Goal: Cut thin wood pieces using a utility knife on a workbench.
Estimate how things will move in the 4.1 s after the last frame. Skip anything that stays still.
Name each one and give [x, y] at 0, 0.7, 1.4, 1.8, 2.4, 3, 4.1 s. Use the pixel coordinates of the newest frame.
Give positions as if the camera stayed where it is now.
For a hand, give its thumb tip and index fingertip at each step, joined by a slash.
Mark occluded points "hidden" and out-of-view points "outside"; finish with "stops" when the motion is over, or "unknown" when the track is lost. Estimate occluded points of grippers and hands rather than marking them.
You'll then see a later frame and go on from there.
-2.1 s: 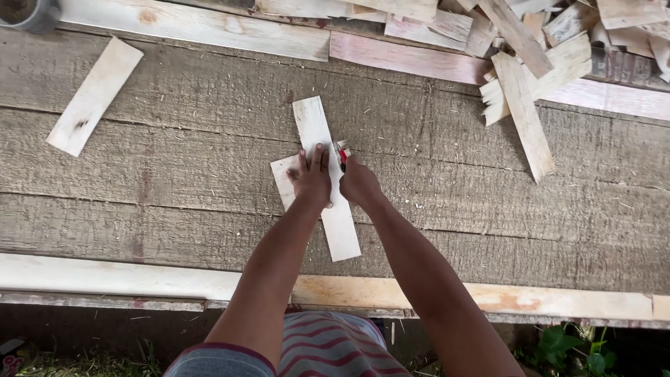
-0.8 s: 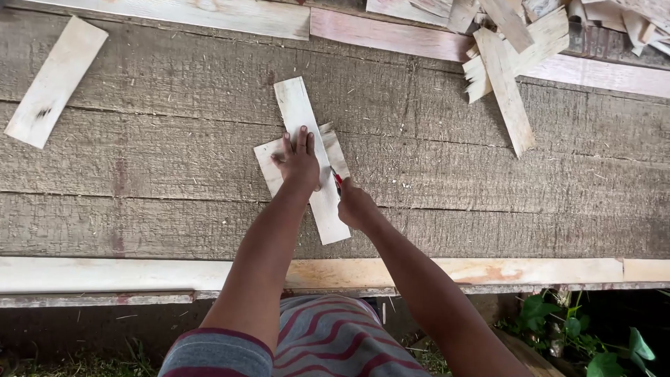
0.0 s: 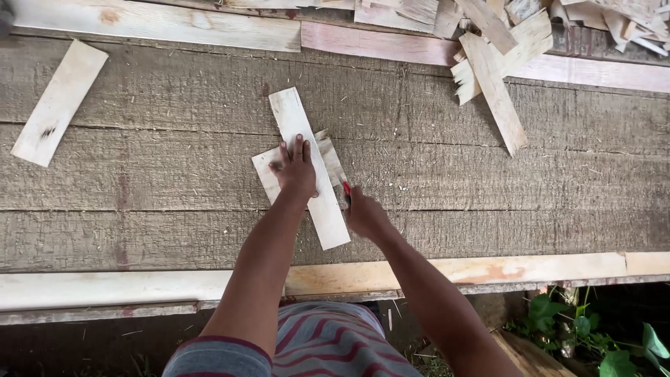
red utility knife: [347, 192] [322, 147] [329, 169] [332, 178] [338, 192] [353, 214] [359, 171]
white wooden guide strip: [309, 169] [309, 169] [309, 169] [309, 169] [309, 169] [308, 169] [378, 148]
square veneer piece with brown spot: [297, 171] [297, 171] [297, 171] [297, 171] [297, 171] [297, 171] [312, 171]
left hand: [315, 196]/[305, 144] [313, 197]/[306, 146] [312, 194]/[305, 144] [312, 195]/[306, 144] [313, 195]/[307, 144] [316, 194]/[293, 150] [319, 201]/[307, 148]
right hand: [345, 210]/[350, 201] [328, 166]/[331, 157] [335, 191]/[337, 180] [339, 200]/[341, 190] [342, 214]/[345, 201] [347, 229]/[355, 221] [349, 187]/[355, 178]

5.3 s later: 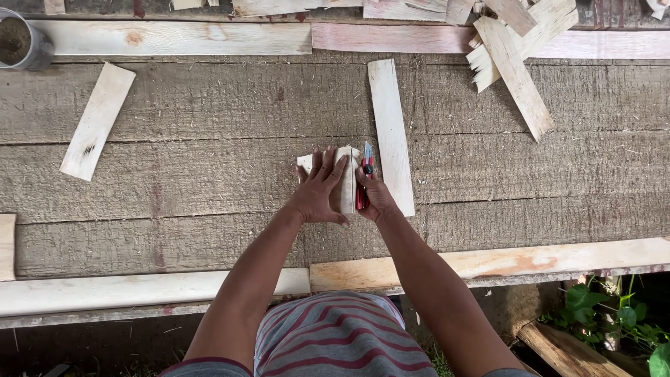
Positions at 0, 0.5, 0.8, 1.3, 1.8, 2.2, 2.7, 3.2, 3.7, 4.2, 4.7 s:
red utility knife: [364, 175] [372, 172] [367, 172] [364, 180] [347, 174] [346, 180] [349, 207] [357, 230] [354, 228] [346, 222] [343, 215]
square veneer piece with brown spot: [329, 180] [325, 173] [324, 194] [321, 184] [325, 184] [329, 184] [330, 184] [309, 185] [298, 240] [294, 235] [296, 227]
left hand: [353, 227]/[346, 156] [344, 190]/[347, 172] [336, 169]/[330, 172] [302, 144]/[312, 144] [322, 176]/[321, 146] [325, 174]/[326, 150] [324, 174]/[326, 150] [295, 173]/[286, 160] [268, 247]/[294, 236] [252, 252]/[253, 218] [256, 233]/[254, 219]
right hand: [353, 166]/[353, 165] [358, 163]/[365, 164] [355, 163]/[357, 166] [351, 183]/[359, 183] [340, 185]/[348, 184] [341, 195]/[348, 193] [350, 230]/[355, 212] [350, 245]/[358, 241] [343, 224]/[348, 224] [325, 233]/[335, 225] [331, 225]/[339, 219]

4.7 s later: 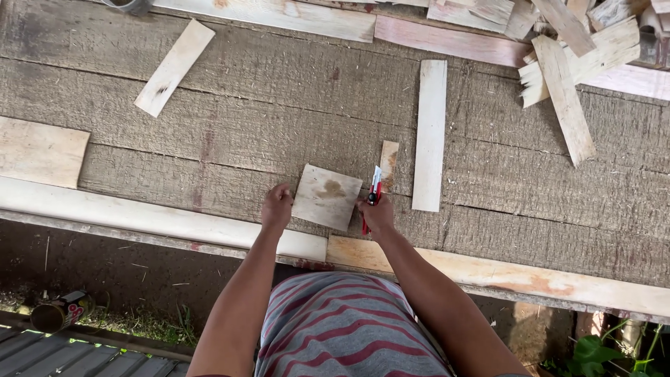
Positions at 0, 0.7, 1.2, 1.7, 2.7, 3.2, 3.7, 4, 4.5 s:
red utility knife: [373, 196] [322, 190] [324, 192] [302, 185] [164, 163] [156, 166] [142, 165] [155, 174] [152, 182]
square veneer piece with brown spot: [327, 198] [304, 197] [306, 198] [267, 184] [114, 164] [103, 165] [91, 163] [105, 163] [103, 162]
left hand: [290, 194]/[290, 183] [260, 185]/[268, 182] [246, 186]/[255, 182] [236, 169]/[248, 172] [60, 133]/[101, 154] [50, 136]/[91, 154] [59, 137]/[90, 150] [85, 140]/[95, 128] [95, 143]/[100, 132]
right hand: [359, 203]/[368, 199] [314, 196]/[322, 193] [314, 203]/[328, 198] [292, 195]/[302, 191] [153, 172]/[166, 168] [144, 175]/[158, 172] [125, 173]/[137, 172] [142, 181]/[154, 183] [136, 188]/[152, 187]

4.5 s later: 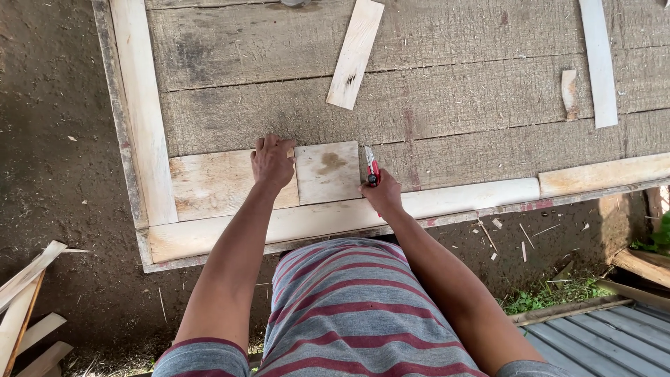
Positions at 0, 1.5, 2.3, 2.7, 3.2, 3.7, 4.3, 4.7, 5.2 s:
red utility knife: [374, 177] [374, 175] [374, 173] [383, 175] [439, 153] [518, 102] outside outside outside
left hand: [293, 159]/[294, 146] [295, 160]/[293, 146] [294, 160]/[292, 148] [299, 155]/[291, 143] [379, 140]/[371, 125] [450, 109]/[439, 93] outside outside outside
right hand: [361, 187]/[371, 183] [360, 187]/[370, 181] [360, 186]/[369, 180] [366, 181]/[377, 179] [426, 156]/[430, 155] [505, 101]/[507, 103] outside outside outside

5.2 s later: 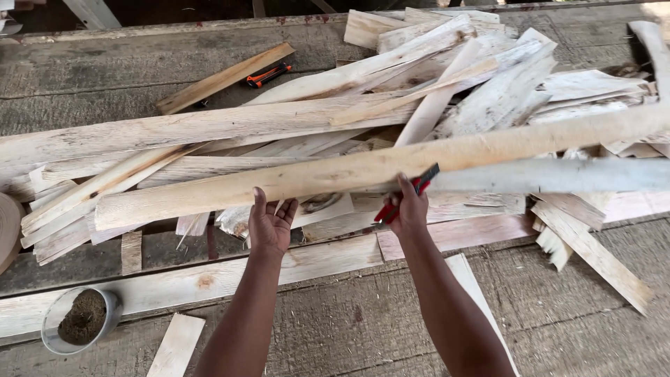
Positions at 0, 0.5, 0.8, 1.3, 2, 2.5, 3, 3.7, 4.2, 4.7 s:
red utility knife: [408, 193] [446, 211] [460, 192] [462, 245] [482, 171] [486, 191] [485, 311] [440, 372] [441, 191] [417, 180]
long tan veneer strip: [398, 164] [386, 182] [360, 167] [413, 159] [374, 114] [368, 118] [386, 177] [385, 230] stops
long grey veneer strip: [482, 177] [518, 205] [506, 179] [483, 238] [483, 238] [483, 238] [466, 240] [431, 300] stops
wide curved veneer sheet with dark streaks: [502, 105] [502, 105] [502, 105] [502, 105] [499, 121] [495, 140] [514, 251] [473, 326] stops
left hand: [256, 189]/[267, 199] [295, 194]/[281, 204] [318, 203]/[305, 184] [302, 243]/[297, 247] [360, 219]/[370, 181] [362, 214]/[369, 195] [450, 294]/[429, 271] [360, 317]/[357, 305] [380, 208]/[368, 181] [389, 193]/[371, 178]
right hand: [398, 175]/[406, 183] [427, 198]/[432, 204] [444, 180]/[444, 184] [446, 236]/[450, 241] [465, 163]/[479, 150] [469, 183]/[483, 183] [474, 294]/[484, 298] [422, 357]/[422, 361] [430, 179]/[436, 177] [410, 166]/[410, 171]

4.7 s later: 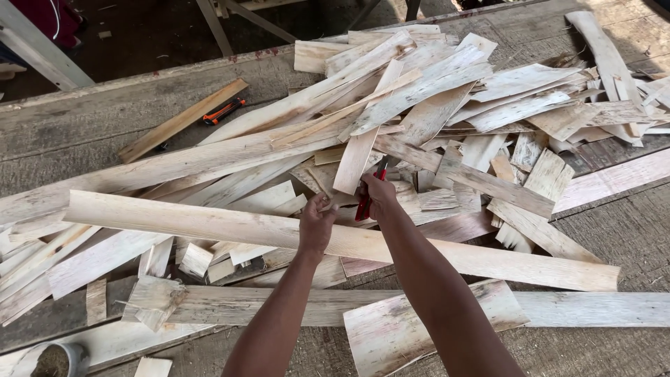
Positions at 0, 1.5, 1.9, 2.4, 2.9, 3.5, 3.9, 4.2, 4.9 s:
red utility knife: [371, 190] outside outside outside outside outside [467, 344] [469, 319] [458, 225]
long tan veneer strip: [343, 241] [343, 241] [343, 241] [343, 241] [343, 241] [343, 241] [343, 241] [318, 239] [387, 173]
long grey veneer strip: [403, 309] [403, 309] [403, 309] [403, 309] [403, 309] [403, 309] [402, 303] [400, 284] [377, 198]
wide curved veneer sheet with dark streaks: [431, 325] [431, 325] [431, 325] [431, 325] [431, 325] [431, 325] [435, 316] [436, 295] [429, 200]
wide brownish veneer sheet with dark corner: [337, 186] outside outside outside outside outside stops
left hand: [337, 207]/[321, 194] outside outside outside outside [363, 375]/[364, 371] [341, 318]/[331, 317] [342, 302]/[332, 299] [327, 217]/[320, 216]
right hand: [362, 177]/[362, 182] outside outside outside outside outside [464, 314]/[464, 334] [459, 297]/[465, 307] [447, 209]/[458, 213]

